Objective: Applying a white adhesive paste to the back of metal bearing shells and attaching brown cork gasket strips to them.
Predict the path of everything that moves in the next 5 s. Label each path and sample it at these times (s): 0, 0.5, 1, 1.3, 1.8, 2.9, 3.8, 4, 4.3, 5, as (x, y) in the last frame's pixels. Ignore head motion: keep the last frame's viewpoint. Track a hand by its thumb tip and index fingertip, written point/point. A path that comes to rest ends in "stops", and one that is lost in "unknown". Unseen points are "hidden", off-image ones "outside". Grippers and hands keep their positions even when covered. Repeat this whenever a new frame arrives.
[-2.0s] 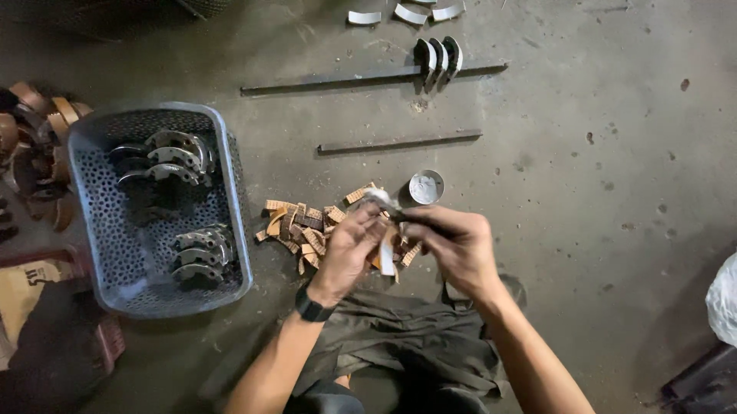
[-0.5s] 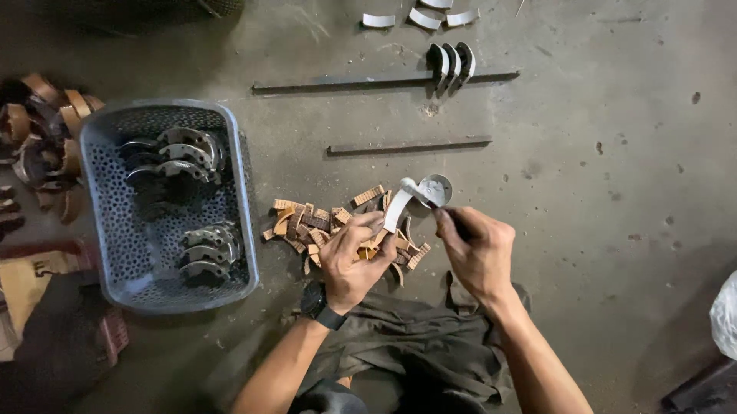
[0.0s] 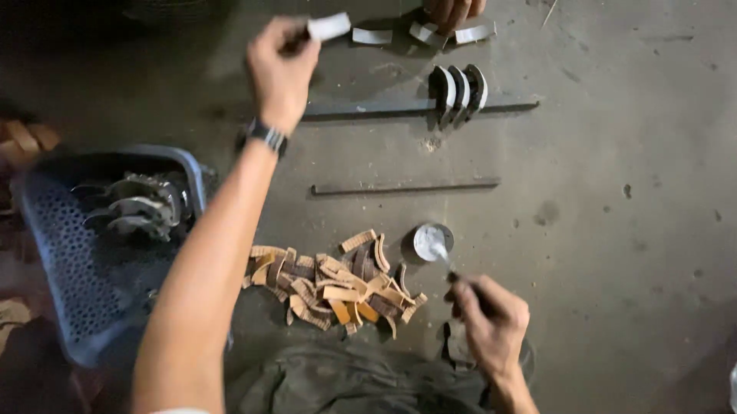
black-handled metal spatula: (451, 274) (445, 273) (427, 314) (443, 328) (464, 318) (432, 293) (429, 270) (440, 279) (415, 291) (472, 249)
curved brown cork strip: (328, 28) (345, 20) (362, 12) stops
curved brown cork strip: hidden hidden hidden (290, 280) (387, 404) outside (405, 373) (384, 355) (374, 361) (381, 316)
left hand: (316, 40)/(308, 31) (322, 42)/(312, 46) (272, 245)/(272, 244) (294, 250)/(293, 246) (370, 310)/(367, 282) (378, 331)/(359, 328) (390, 320)/(376, 294) (378, 312)/(365, 294) (372, 310)/(355, 299) (368, 285)/(350, 273)
right hand: (463, 286)/(458, 286) (453, 282)/(448, 282) (439, 325)/(433, 322) (454, 341)/(451, 336) (471, 333)/(466, 326) (442, 305)/(443, 302) (435, 291)/(431, 276) (444, 295)/(433, 290) (421, 298)/(417, 303) (478, 265)/(470, 267)

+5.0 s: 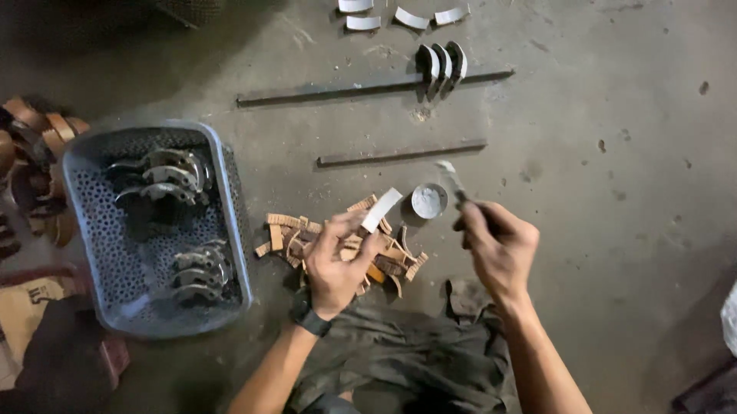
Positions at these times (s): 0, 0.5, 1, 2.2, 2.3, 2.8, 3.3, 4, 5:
black-handled metal spatula: (461, 195) (457, 212) (438, 223) (428, 252) (429, 248) (406, 253) (417, 238) (408, 228) (408, 255)
curved brown cork strip: (381, 209) (329, 38) (338, 41) stops
curved brown cork strip: hidden hidden hidden (348, 246) (348, 237) (373, 241) (375, 247) (392, 268) (378, 234)
left hand: (372, 230)/(356, 219) (318, 50)/(310, 36) (332, 209)/(327, 206) (340, 255)/(332, 245) (340, 253)/(330, 240) (370, 265)/(350, 260) (376, 269)/(352, 273) (385, 258)/(386, 233) (372, 256)/(352, 252)
right hand: (467, 207)/(460, 213) (463, 222)/(457, 223) (448, 235)/(442, 232) (429, 259)/(433, 246) (432, 258)/(429, 255) (415, 257)/(410, 261) (422, 247)/(422, 245) (412, 247)/(408, 234) (421, 260)/(419, 256)

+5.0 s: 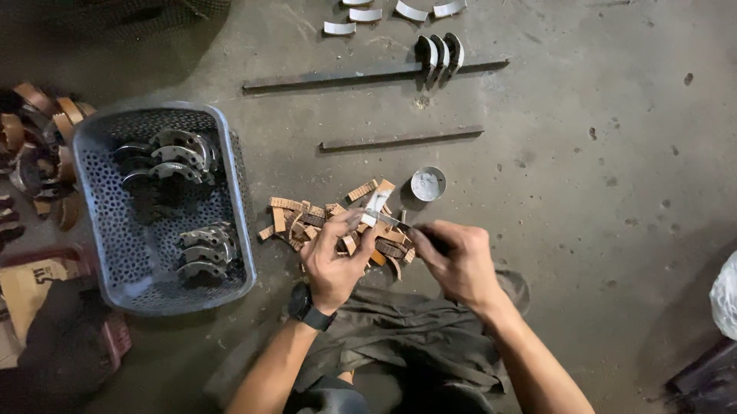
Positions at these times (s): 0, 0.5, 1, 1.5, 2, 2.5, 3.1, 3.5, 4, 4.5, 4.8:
black-handled metal spatula: (405, 227) (455, 183) (439, 222) (450, 197) (436, 204) (451, 198) (465, 205) (442, 219) (422, 217) (432, 213) (446, 201)
curved brown cork strip: (377, 204) (352, 157) (348, 99) (345, 41) outside stops
curved brown cork strip: hidden hidden hidden hidden hidden hidden (380, 223) (361, 202) (360, 226) (383, 232) (383, 250)
left hand: (370, 228)/(352, 223) (342, 178)/(328, 172) unknown
right hand: (417, 231)/(415, 228) (459, 192)/(454, 200) (446, 228)/(445, 235) (455, 203)/(457, 196) (440, 207)/(438, 207) (454, 203)/(458, 199) (466, 211)/(474, 198) (452, 229)/(440, 236) (429, 227)/(425, 226) (440, 220)/(441, 217) (445, 219)/(442, 208)

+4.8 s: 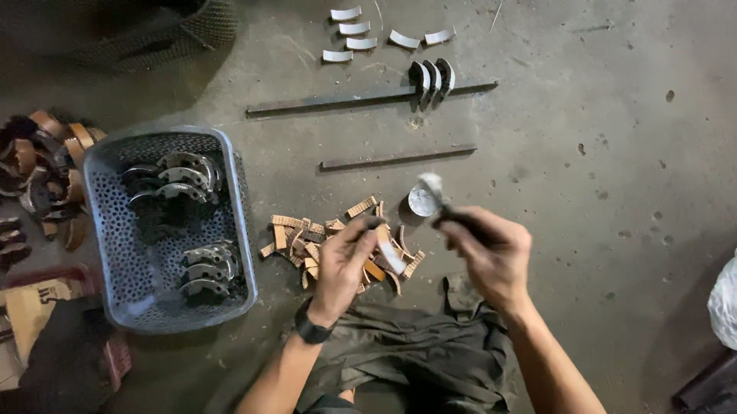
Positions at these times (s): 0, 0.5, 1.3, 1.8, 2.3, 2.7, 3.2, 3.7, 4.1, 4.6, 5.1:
black-handled metal spatula: (446, 208) (427, 194) (415, 227) (445, 191) (442, 213) (431, 212) (433, 232) (429, 225) (402, 241) (415, 229) (447, 202)
curved brown cork strip: (389, 250) (407, 230) (375, 207) (366, 185) (318, 47) (317, 40) stops
curved brown cork strip: hidden hidden hidden hidden hidden hidden hidden (363, 223) (383, 220) (385, 218) (383, 237)
left hand: (374, 239)/(380, 220) (395, 256)/(381, 227) (374, 236)/(354, 233) (359, 213)/(346, 208) (304, 56)/(299, 50) (326, 162)/(327, 158) (352, 246)/(353, 245) (349, 227)/(348, 210) (381, 246)/(363, 242) (385, 244)/(367, 240) (367, 237)/(370, 218)
right hand: (445, 225)/(443, 215) (427, 211)/(424, 205) (423, 234)/(420, 231) (451, 200)/(448, 207) (449, 219)/(444, 220) (438, 215)/(436, 209) (436, 239)/(435, 228) (437, 235)/(431, 235) (413, 245)/(408, 259) (422, 235)/(422, 231) (447, 217)/(442, 207)

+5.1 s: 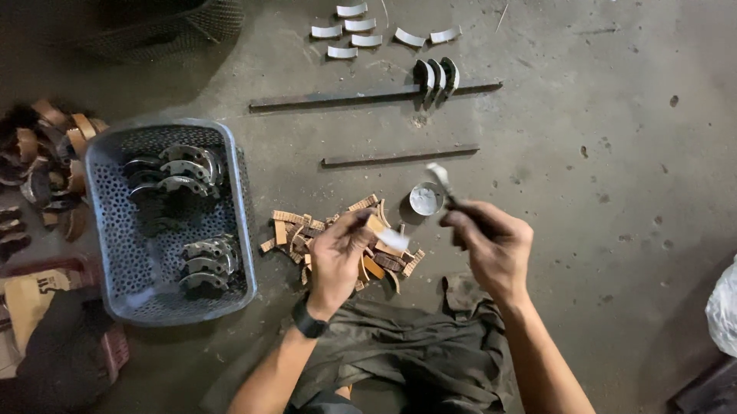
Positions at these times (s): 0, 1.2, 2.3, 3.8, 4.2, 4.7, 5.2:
black-handled metal spatula: (451, 200) (424, 219) (435, 238) (418, 238) (448, 240) (442, 282) (436, 281)
curved brown cork strip: (387, 235) (381, 210) hidden (315, 26) stops
curved metal shell (brake shoe): hidden hidden hidden (127, 237) (321, 232) (388, 252) (386, 251)
left hand: (371, 234)/(374, 215) (378, 234)/(360, 230) unknown
right hand: (452, 215)/(447, 206) (432, 228)/(429, 228) (441, 243)/(440, 243) (416, 245)/(422, 232) (448, 248)/(457, 233) (453, 287)/(448, 290) (451, 290)/(451, 282)

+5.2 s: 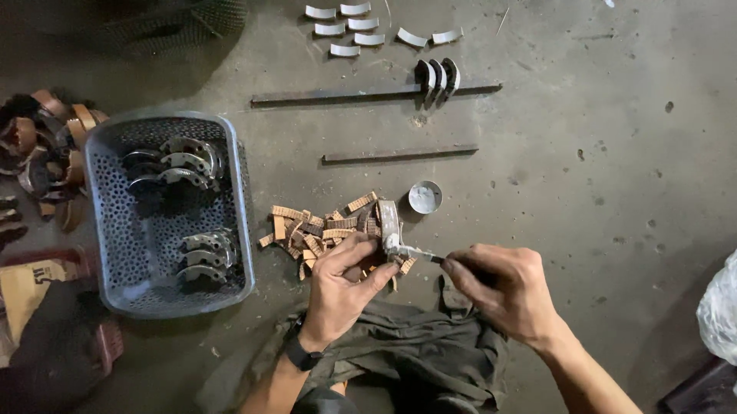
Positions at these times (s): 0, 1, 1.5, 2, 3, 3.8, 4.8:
black-handled metal spatula: (436, 259) (455, 247) (447, 222) (458, 203) (390, 209) (405, 226) (430, 274)
curved metal shell (brake shoe): (389, 228) (416, 255) (414, 220) (406, 78) (417, 89) stops
curved metal shell (brake shoe): hidden hidden hidden hidden (149, 203) (260, 244) (378, 241)
left hand: (395, 270)/(393, 247) (398, 292)/(398, 270) (402, 260)/(408, 243) (407, 101)/(399, 96) (155, 211)/(146, 213) (265, 270)/(275, 261) (385, 286)/(378, 263)
right hand: (451, 267)/(451, 260) (463, 252)/(461, 259) (456, 229)/(455, 216) (460, 214)/(457, 208) (396, 219)/(402, 208) (411, 237)/(413, 224) (437, 280)/(435, 270)

